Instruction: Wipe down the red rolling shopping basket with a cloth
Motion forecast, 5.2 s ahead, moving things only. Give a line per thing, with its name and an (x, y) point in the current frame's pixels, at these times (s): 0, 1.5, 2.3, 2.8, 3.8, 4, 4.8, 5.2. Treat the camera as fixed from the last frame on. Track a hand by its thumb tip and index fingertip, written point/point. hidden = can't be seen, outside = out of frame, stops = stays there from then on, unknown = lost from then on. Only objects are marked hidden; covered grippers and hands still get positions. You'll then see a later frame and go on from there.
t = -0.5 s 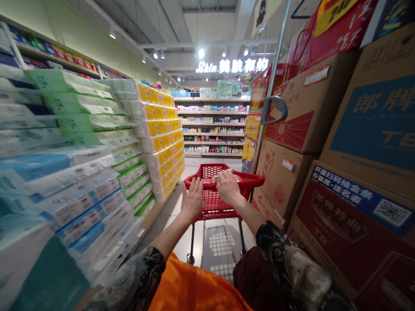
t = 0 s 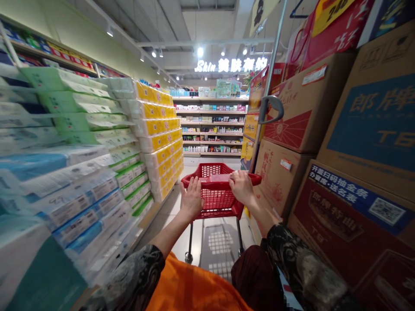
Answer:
red rolling shopping basket: (217, 192) (217, 189) (218, 195) (216, 200) (220, 196) (219, 196) (217, 197) (220, 195)
small white cloth: (235, 176) (229, 172) (228, 175) (226, 177) (231, 178) (218, 176) (234, 182) (212, 183)
left hand: (201, 197)/(202, 180) (193, 194)/(192, 178) (202, 199)/(201, 182) (202, 202)/(203, 184) (207, 197)/(207, 181) (217, 183)/(217, 171) (235, 189)/(232, 177) (215, 189)/(214, 177)
right hand: (230, 178)/(231, 175) (227, 179)/(225, 173) (230, 178)/(226, 174) (227, 182)/(225, 176) (232, 185)/(231, 175) (213, 190)/(212, 174) (240, 188)/(237, 178) (241, 188)/(237, 180)

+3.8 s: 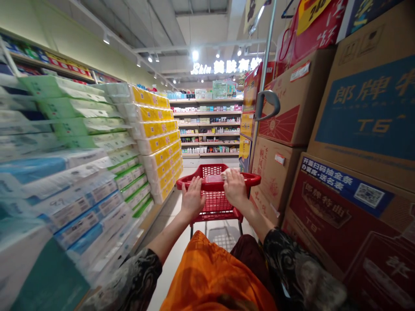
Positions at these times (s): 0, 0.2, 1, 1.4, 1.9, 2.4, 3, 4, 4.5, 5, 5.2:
small white cloth: (226, 174) (213, 173) (229, 178) (208, 179) (203, 182) (209, 181) (220, 179) (225, 180) (195, 181) (208, 184) (206, 181)
left hand: (202, 193)/(203, 178) (212, 178)/(211, 167) (229, 184)/(227, 173) (211, 185)/(209, 174) (208, 185)/(207, 175) (211, 186)/(211, 176) (223, 184)/(224, 174) (225, 185)/(226, 175) (194, 182)/(195, 175) (207, 189)/(209, 180) (205, 185)/(207, 177)
right hand: (227, 181)/(226, 171) (208, 186)/(208, 171) (235, 183)/(232, 174) (236, 183)/(232, 176) (237, 184)/(234, 176) (241, 186)/(238, 173) (249, 182)/(249, 168) (231, 182)/(227, 173) (229, 181)/(226, 174) (234, 174)/(231, 170) (219, 180)/(215, 180)

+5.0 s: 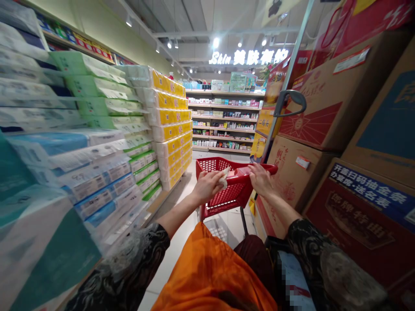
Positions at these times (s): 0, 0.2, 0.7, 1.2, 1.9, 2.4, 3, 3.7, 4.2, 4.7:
red rolling shopping basket: (226, 184) (223, 183) (221, 187) (226, 193) (226, 193) (223, 192) (223, 190) (223, 191) (220, 192) (229, 186)
small white cloth: (223, 179) (221, 175) (231, 181) (221, 185) (186, 187) (203, 187) (237, 184) (241, 197) (215, 197) (192, 204)
left hand: (221, 184)/(224, 174) (219, 179)/(221, 171) (233, 183)/(235, 176) (224, 190)/(227, 182) (187, 189)/(191, 184) (204, 189)/(208, 184) (230, 177)/(240, 175) (218, 200)/(221, 186) (216, 198)/(215, 196) (189, 198)/(199, 198)
right hand: (251, 171)/(247, 167) (235, 176)/(229, 175) (253, 178)/(251, 184) (261, 187)/(259, 186) (249, 192)/(247, 184) (248, 193)/(245, 184) (234, 187)/(236, 173) (242, 208)/(234, 204) (221, 189)/(215, 183) (195, 216)/(188, 204)

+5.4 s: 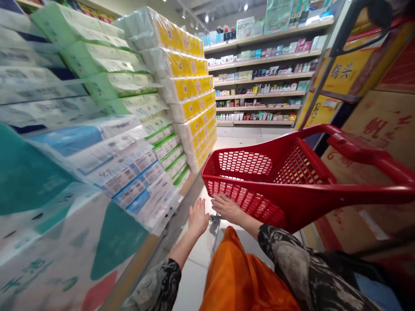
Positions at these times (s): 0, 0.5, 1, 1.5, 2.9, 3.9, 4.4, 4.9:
red rolling shopping basket: (272, 181) (273, 179) (270, 182) (270, 177) (274, 177) (266, 173) (260, 171) (258, 172)
small white cloth: hidden hidden (226, 184) (240, 175) hidden hidden hidden hidden
left hand: (206, 213)/(204, 199) (215, 213)/(213, 196) (219, 187)/(222, 184) (216, 180)/(221, 169) (218, 183)/(222, 171) (232, 217)/(231, 197) (241, 217)/(240, 196) (254, 221)/(254, 199)
right hand: (216, 207)/(213, 204) (227, 203)/(221, 200) (233, 190)/(223, 184) (247, 179)/(236, 175) (238, 196)/(231, 194) (244, 205)/(239, 202) (252, 202)/(244, 198) (267, 209)/(259, 205)

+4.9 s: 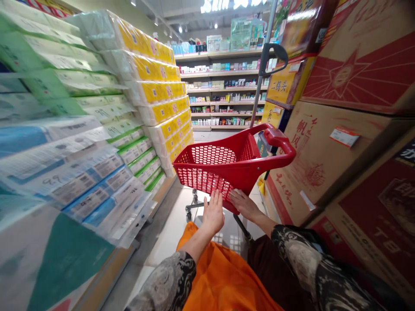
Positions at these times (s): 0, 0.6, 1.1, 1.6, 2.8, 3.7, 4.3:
red rolling shopping basket: (224, 169) (223, 169) (224, 167) (226, 166) (228, 166) (223, 166) (222, 183)
small white cloth: hidden hidden hidden hidden hidden (257, 154) (265, 161)
left hand: (221, 212)/(220, 193) (225, 208)/(225, 188) (215, 207)/(214, 188) (203, 202)/(201, 186) (188, 199)/(185, 183) (212, 176)/(211, 164) (201, 193)/(202, 177)
right hand: (233, 201)/(227, 198) (240, 200)/(233, 197) (225, 198)/(219, 195) (214, 194)/(209, 191) (199, 191)/(197, 190) (262, 163)/(251, 156) (273, 165)/(260, 158)

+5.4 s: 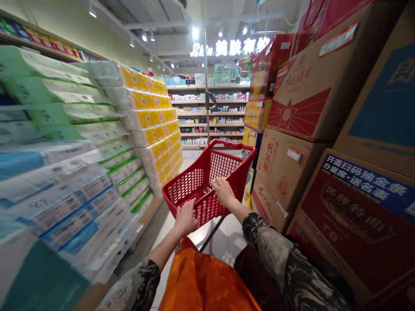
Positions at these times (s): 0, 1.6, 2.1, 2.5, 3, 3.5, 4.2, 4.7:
red rolling shopping basket: (209, 185) (217, 181) (217, 185) (217, 187) (216, 188) (217, 185) stops
small white cloth: (215, 183) (222, 204) (205, 208) (217, 211) (232, 206) (227, 203) (235, 202) (230, 204)
left hand: (195, 219)/(195, 201) (206, 217)/(209, 208) (198, 215)/(199, 196) (198, 217)/(199, 198) (194, 217)/(199, 206) (202, 209)/(200, 203) (197, 207)/(199, 200) (194, 209)/(197, 197)
right hand: (214, 189)/(209, 185) (227, 207)/(221, 200) (205, 216)/(202, 209) (214, 219)/(212, 210) (230, 213)/(226, 211) (226, 211)/(223, 203) (234, 209)/(231, 205) (229, 207)/(227, 202)

